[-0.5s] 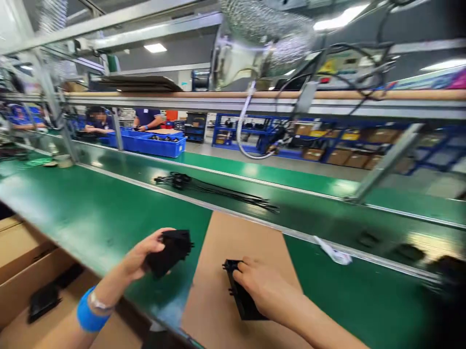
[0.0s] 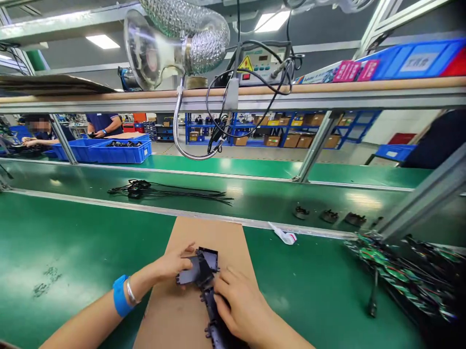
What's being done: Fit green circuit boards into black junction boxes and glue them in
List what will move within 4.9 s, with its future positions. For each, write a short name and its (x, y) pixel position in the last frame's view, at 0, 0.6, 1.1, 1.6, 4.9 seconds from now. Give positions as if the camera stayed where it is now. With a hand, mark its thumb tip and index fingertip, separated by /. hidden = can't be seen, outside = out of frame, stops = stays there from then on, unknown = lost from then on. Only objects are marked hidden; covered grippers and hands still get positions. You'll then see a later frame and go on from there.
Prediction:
black junction box: (189, 271) (197, 223) (211, 232) (205, 235) (205, 235)
black junction box: (208, 259) (210, 247) (215, 252) (209, 251) hidden
black junction box: (205, 277) (196, 264) (212, 275) (207, 271) hidden
black junction box: (213, 304) (219, 302) (218, 305) (204, 298) hidden
black junction box: (221, 334) (228, 338) (225, 345) (203, 326) hidden
left hand: (191, 267)/(198, 244) (203, 226)/(203, 218) (213, 243)/(211, 238) (206, 245)/(209, 244) outside
right hand: (218, 296)/(216, 298) (203, 270)/(203, 275) (216, 334)/(212, 287) (197, 321)/(210, 287) unknown

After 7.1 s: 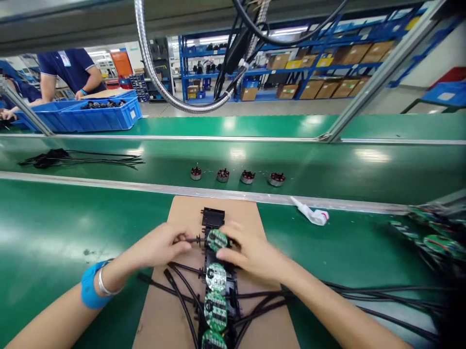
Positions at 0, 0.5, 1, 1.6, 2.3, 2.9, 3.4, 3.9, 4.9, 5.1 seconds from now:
round green circuit board with cables: (217, 240) (212, 216) (204, 216) stops
round green circuit board with cables: (216, 277) (216, 277) (204, 283) (213, 241) (209, 238) stops
round green circuit board with cables: (216, 310) (216, 310) (216, 310) (216, 310) (199, 326) (207, 269) (211, 265) (209, 258) stops
round green circuit board with cables: (213, 341) (213, 341) (213, 341) (213, 341) (213, 341) (213, 341) (213, 341) (189, 344) (212, 305) (209, 300)
left hand: (190, 241)/(191, 243) (187, 221)/(190, 217) (180, 270)/(189, 243) (188, 237)/(188, 239) (183, 308)/(188, 308) (182, 281)/(190, 273) (179, 260)/(182, 262) outside/(187, 311) (180, 287)/(178, 289) (177, 282)/(173, 285)
right hand: (220, 249)/(224, 244) (230, 225)/(227, 219) (204, 284)/(206, 281) (230, 240)/(228, 240) (207, 337)/(206, 319) (224, 267)/(217, 262) (239, 263)/(236, 271) outside/(197, 341) (238, 295)/(239, 301) (239, 292)/(237, 301)

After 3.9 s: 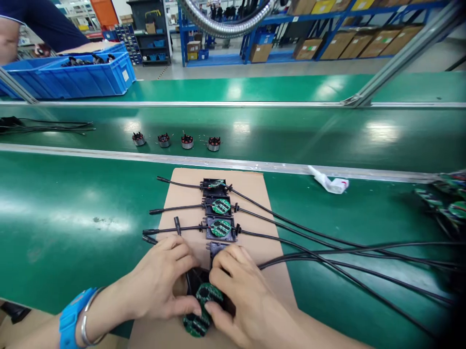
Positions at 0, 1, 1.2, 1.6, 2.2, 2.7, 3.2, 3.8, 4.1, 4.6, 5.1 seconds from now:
round green circuit board with cables: (210, 298) (227, 265) (223, 260) stops
round green circuit board with cables: (196, 321) (196, 321) (196, 321) outside (213, 311) hidden hidden hidden hidden hidden hidden
white glue tube: (330, 182) (330, 182) (330, 182) (330, 182) (330, 182) (326, 177) (287, 178) (232, 192) (223, 196) (222, 199) (217, 187)
left hand: (204, 318)/(203, 270) (194, 250)/(192, 252) (192, 246)/(187, 248) (180, 304)/(186, 301) (172, 294)/(171, 300) (205, 207)/(216, 189) (218, 204)/(226, 196) (229, 198)/(221, 204) (226, 200)/(226, 195) (229, 198)/(218, 200) (219, 185)/(213, 193)
right hand: (212, 300)/(215, 294) (254, 256)/(254, 261) (254, 253)/(251, 261) (250, 293)/(247, 301) (261, 300)/(266, 308) (332, 169)/(329, 173) (280, 172)/(280, 171) (225, 190)/(224, 181) (230, 190)/(222, 183) (221, 193)/(227, 204) (224, 199)/(219, 206)

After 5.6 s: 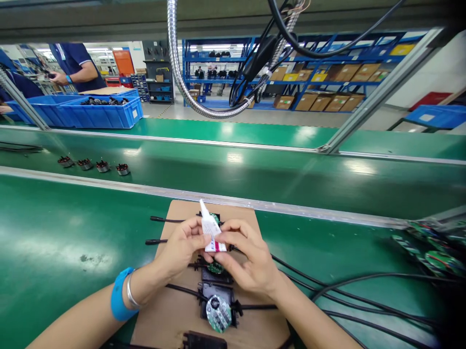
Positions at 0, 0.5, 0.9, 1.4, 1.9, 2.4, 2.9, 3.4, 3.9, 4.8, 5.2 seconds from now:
white glue tube: (212, 231) (217, 230) (215, 206) (206, 208) (210, 210) (212, 211) (214, 205) (217, 209) (212, 228) (216, 224) (216, 237)
left hand: (217, 236)/(216, 231) (227, 239)/(229, 238) (212, 260)/(219, 245) (211, 262)/(217, 249) (210, 266)/(218, 256) (208, 273)/(219, 257) (209, 274)/(220, 258) (208, 276)/(219, 261) (206, 275)/(218, 261) (205, 274)/(218, 262) (218, 308)/(227, 294)
right hand: (221, 253)/(217, 241) (223, 236)/(216, 236) (216, 206)/(227, 212) (205, 211)/(212, 213) (209, 212)/(219, 216) (212, 214)/(220, 217) (212, 208)/(221, 211) (216, 213)/(226, 217) (215, 232)/(221, 236) (219, 228)/(226, 234) (219, 247)/(227, 252)

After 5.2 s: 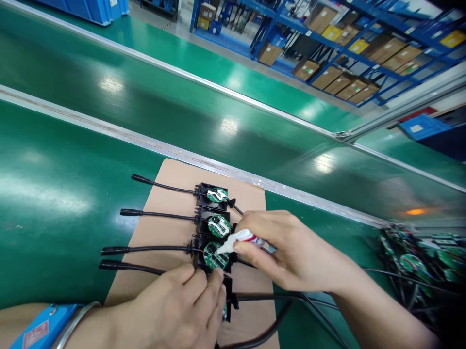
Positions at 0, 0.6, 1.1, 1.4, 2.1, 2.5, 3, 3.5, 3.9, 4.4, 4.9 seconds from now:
white glue tube: (244, 239) (228, 253) (236, 252) (229, 245) (222, 321) (216, 328) (231, 334) (230, 316) outside outside outside
left hand: (214, 310)/(227, 292) (211, 312)/(223, 291) (211, 313)/(223, 294) (209, 314)/(223, 294) outside outside outside outside outside outside outside
right hand: (237, 246)/(244, 251) (228, 259)/(237, 265) (237, 256)/(245, 262) (230, 250)/(239, 256) (225, 316)/(227, 316) (223, 327)/(229, 328) (239, 332)/(247, 338) (238, 315)/(245, 319) outside outside outside

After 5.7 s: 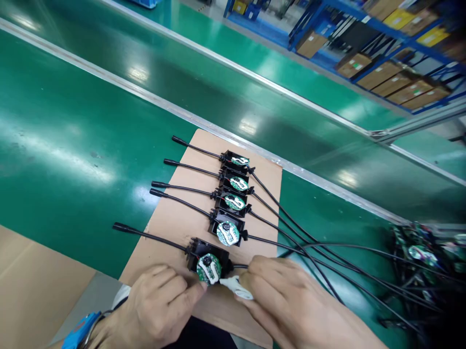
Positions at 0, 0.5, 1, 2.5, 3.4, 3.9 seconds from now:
round green circuit board with cables: (209, 269) (209, 269) (211, 270) (209, 259) stops
white glue tube: (237, 287) (352, 181) (348, 191) (351, 194) stops
right hand: (248, 290)/(245, 295) (352, 169)/(346, 173) (355, 191)/(353, 189) (223, 295)/(207, 260) (221, 290)/(210, 256) (221, 293)/(211, 260)

